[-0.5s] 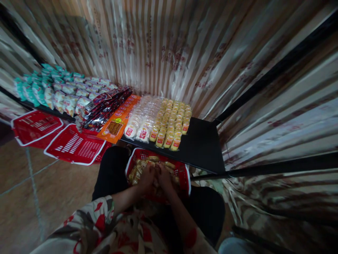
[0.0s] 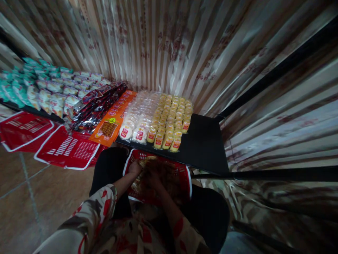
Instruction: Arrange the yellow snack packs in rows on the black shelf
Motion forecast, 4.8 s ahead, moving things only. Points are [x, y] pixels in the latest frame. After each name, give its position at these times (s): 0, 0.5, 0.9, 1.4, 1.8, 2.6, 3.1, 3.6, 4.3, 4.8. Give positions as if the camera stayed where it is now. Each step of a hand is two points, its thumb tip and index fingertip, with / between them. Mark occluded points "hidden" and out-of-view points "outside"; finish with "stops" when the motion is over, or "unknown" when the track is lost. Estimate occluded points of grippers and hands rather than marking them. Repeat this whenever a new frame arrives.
yellow snack pack with red label: hidden hidden [156, 170] [172, 174] [183, 164] [188, 136] [184, 131] stops
right hand: [148, 174]/[143, 167] [148, 172]/[147, 167] [159, 179]/[157, 172] [181, 178]/[179, 171] [191, 170]/[191, 161] [191, 137]/[195, 131] [188, 134]/[191, 127] [189, 134]/[187, 128] [184, 159]/[182, 152] [144, 185]/[140, 182]

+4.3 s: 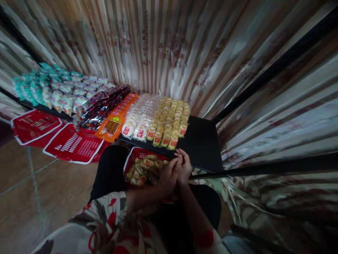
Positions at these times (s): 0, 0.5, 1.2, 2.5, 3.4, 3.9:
yellow snack pack with red label: hidden hidden [146, 175] [191, 144] [183, 134] [183, 134]
left hand: [177, 168]/[180, 158] [144, 182]/[140, 181] [142, 178]/[145, 172] [187, 155]/[189, 143] [189, 148]/[185, 138] [190, 149]/[187, 137]
right hand: [181, 155]/[179, 149] [143, 181]/[140, 178] [151, 178]/[146, 170] [190, 149]/[190, 145] [184, 140]/[185, 134] [184, 142]/[185, 133]

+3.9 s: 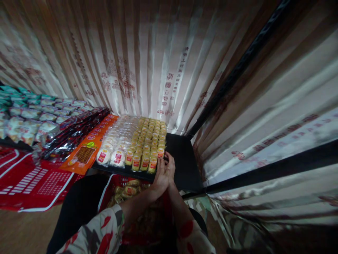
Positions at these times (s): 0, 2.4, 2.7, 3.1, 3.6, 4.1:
yellow snack pack with red label: hidden [136, 192] [150, 190] [163, 176] [162, 160] [160, 157]
right hand: [163, 161]/[163, 152] [142, 193]/[139, 186] [154, 192]/[157, 181] [166, 179]/[172, 167] [165, 161]/[168, 153] [162, 162]/[164, 154]

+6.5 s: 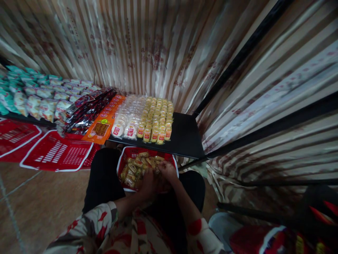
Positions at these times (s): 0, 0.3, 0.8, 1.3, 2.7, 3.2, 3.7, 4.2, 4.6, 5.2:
yellow snack pack with red label: [157, 169] [155, 165] [158, 161] [167, 152] [168, 138] stops
left hand: [158, 177]/[157, 173] [152, 167]/[154, 164] [156, 160]/[155, 155] [169, 153]/[171, 146] [162, 152]/[168, 143] [168, 154]/[171, 148] [165, 152]/[169, 146] stops
right hand: [160, 166]/[159, 165] [161, 160]/[158, 162] [163, 161]/[161, 164] [170, 157]/[169, 152] [170, 140]/[170, 136] [175, 141]/[172, 138] [181, 131]/[178, 128] [179, 125]/[175, 122] [181, 120]/[174, 117] [181, 116]/[174, 113]

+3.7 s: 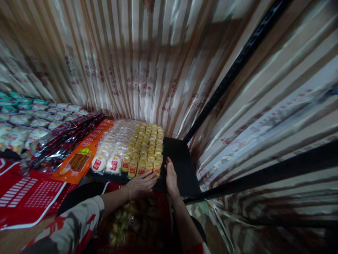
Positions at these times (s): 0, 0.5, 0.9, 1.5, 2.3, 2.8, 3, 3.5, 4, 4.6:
right hand: [170, 163]/[167, 158] [168, 156]/[164, 150] [169, 150]/[163, 145] [169, 145]/[163, 140] [168, 140]/[161, 136] unknown

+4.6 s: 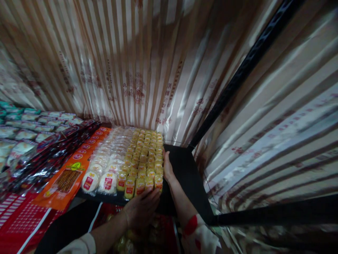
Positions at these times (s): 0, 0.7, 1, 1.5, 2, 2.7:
left hand: [156, 215]/[160, 200] [152, 217]/[160, 204] [145, 241]/[149, 233] unknown
right hand: [169, 151]/[160, 146] [194, 217]/[176, 206] [149, 243]/[146, 236] [135, 243]/[131, 242] [144, 241]/[139, 232] [168, 242]/[164, 227]

